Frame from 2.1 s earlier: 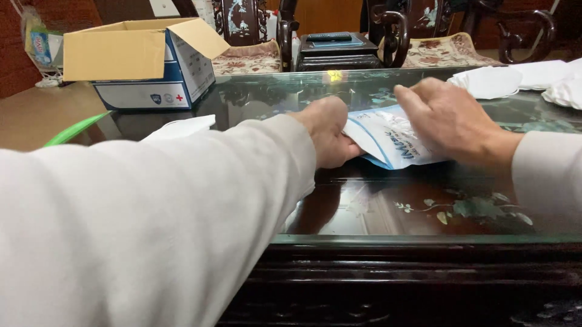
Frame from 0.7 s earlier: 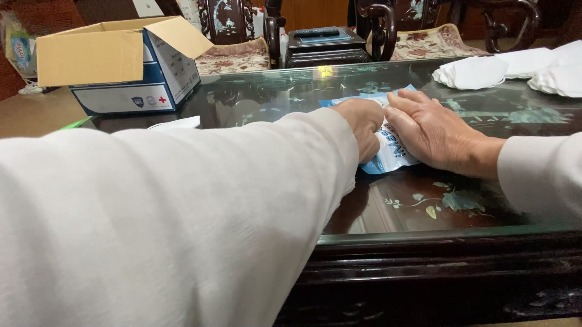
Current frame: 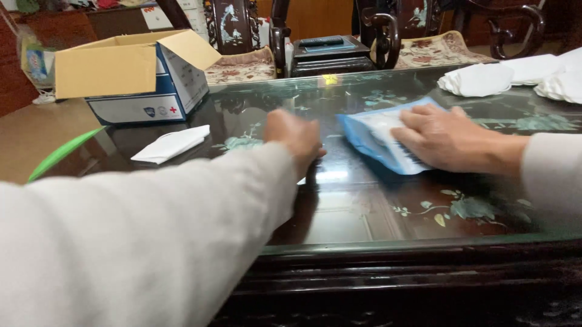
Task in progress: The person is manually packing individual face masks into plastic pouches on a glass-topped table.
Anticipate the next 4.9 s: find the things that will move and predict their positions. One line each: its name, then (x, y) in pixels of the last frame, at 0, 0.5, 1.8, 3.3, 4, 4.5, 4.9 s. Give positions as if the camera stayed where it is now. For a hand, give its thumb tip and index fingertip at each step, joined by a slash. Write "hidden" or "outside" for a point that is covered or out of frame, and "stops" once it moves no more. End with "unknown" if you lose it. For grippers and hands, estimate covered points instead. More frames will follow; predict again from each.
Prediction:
blue and white plastic pouch: (396, 136) (485, 123) (482, 125) hidden hidden hidden (463, 115)
white folded face mask: (171, 144) (171, 144) (217, 62) (340, 106) (343, 114) (346, 128) (350, 128)
left hand: (317, 125)/(305, 122) (296, 129)/(312, 129) (206, 76)/(200, 77) (340, 123)/(346, 137) (306, 102)/(335, 120) (336, 123)/(342, 120) (337, 124)/(344, 126)
right hand: (393, 126)/(403, 144) (490, 113)/(498, 132) (490, 113)/(510, 139) (350, 122)/(354, 127) (357, 116)/(357, 119) (397, 91)/(406, 88) (457, 123)/(479, 113)

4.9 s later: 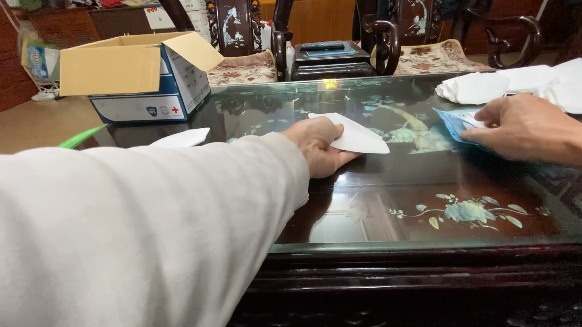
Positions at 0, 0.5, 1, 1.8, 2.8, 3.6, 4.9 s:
blue and white plastic pouch: (464, 124) (402, 127) (377, 143) (397, 148) (384, 142) (473, 131) (481, 113)
white folded face mask: (355, 134) (384, 133) hidden hidden hidden hidden hidden
white folded face mask: (182, 138) (182, 138) (182, 138) (182, 138) (182, 138) (182, 138) (340, 100)
left hand: (340, 130)/(347, 132) (373, 129)/(371, 127) (340, 121)/(363, 112) (338, 157)/(363, 158) (307, 137)/(304, 133) (188, 135)/(171, 135) (323, 116)/(332, 123)
right hand: (457, 131)/(479, 122) (416, 110)/(414, 130) (377, 101)/(385, 116) (400, 119)/(396, 106) (393, 132)/(394, 128) (477, 120)/(483, 133) (471, 80)/(491, 73)

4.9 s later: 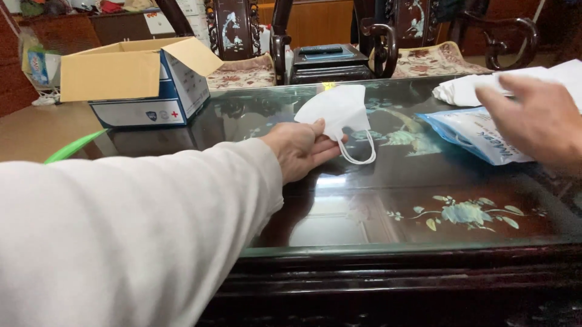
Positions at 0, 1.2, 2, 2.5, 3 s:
blue and white plastic pouch: (473, 134) (473, 134) (464, 136) (430, 133) (363, 157)
white folded face mask: (336, 111) (347, 116) (347, 145) (375, 136) hidden
left hand: (321, 123)/(329, 131) (334, 137)/(340, 139) (335, 136)/(336, 137) (359, 127)/(359, 126) (346, 133)/(360, 122)
right hand: (468, 87)/(488, 80) (358, 123)/(354, 128) (434, 126)/(461, 115) (447, 113)/(452, 127) (366, 116)/(376, 142)

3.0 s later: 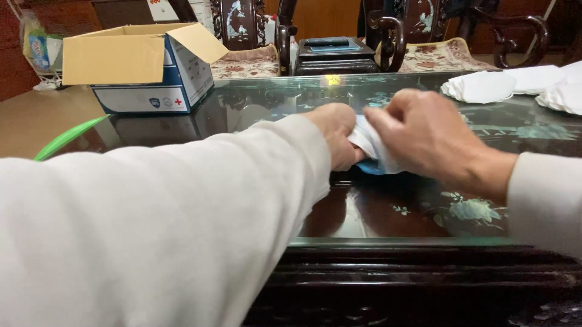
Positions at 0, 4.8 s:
stack of white face masks: (561, 96) (524, 101)
left hand: (355, 125)/(369, 114) (306, 101)/(281, 105)
right hand: (377, 108)/(385, 134) (505, 87)/(482, 80)

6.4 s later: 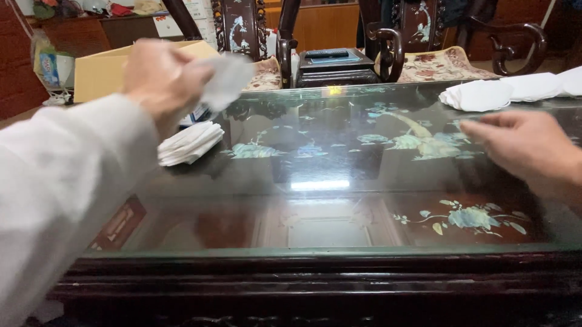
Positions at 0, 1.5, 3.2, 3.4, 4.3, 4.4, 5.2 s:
white folded face mask: (224, 80) (371, 115) (379, 151) (377, 150) (384, 160) (378, 165) hidden
blue and white plastic pouch: hidden hidden (503, 146) (489, 138) (422, 145) (407, 161) (423, 164)
left hand: (218, 71)/(207, 84) (362, 149)/(377, 148) (360, 145)/(362, 147) (361, 144)/(365, 146) (379, 149)/(380, 145) (367, 146)/(372, 149) (374, 181)/(376, 185)
right hand: (456, 125)/(467, 120) (398, 138)/(373, 149) (495, 129)/(517, 142) (473, 143)/(500, 135) (397, 151)/(402, 172) (388, 137)/(406, 177) (419, 134)/(414, 133)

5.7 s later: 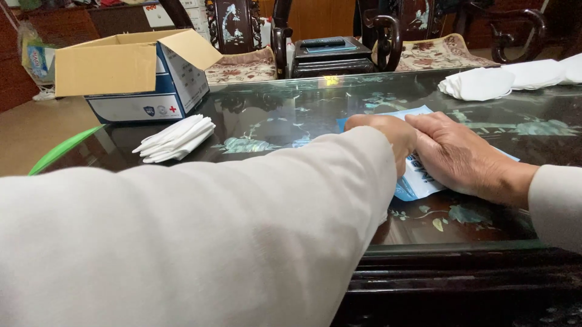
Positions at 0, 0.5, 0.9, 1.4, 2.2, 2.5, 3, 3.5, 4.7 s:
blue and white plastic pouch: (416, 154) (405, 150) (494, 134) (490, 134) (485, 132) (485, 132) (487, 166) (487, 166) (487, 136)
white folded face mask: hidden hidden hidden hidden (254, 47) (344, 108) (354, 105) (345, 111) (354, 135)
left hand: (347, 129)/(359, 159) (308, 141)/(311, 130) (310, 139)/(316, 134) (160, 130)/(138, 138) (236, 63)/(229, 67) (320, 125)/(320, 127) (329, 114)/(327, 117) (341, 128)/(340, 137) (339, 131)/(344, 127)
right hand: (412, 130)/(403, 153) (397, 150)/(404, 163) (484, 130)/(498, 140) (486, 126)/(491, 125) (481, 126)/(489, 124) (480, 123)/(497, 121) (373, 107)/(367, 116) (353, 130)/(355, 135) (454, 114)/(478, 103)

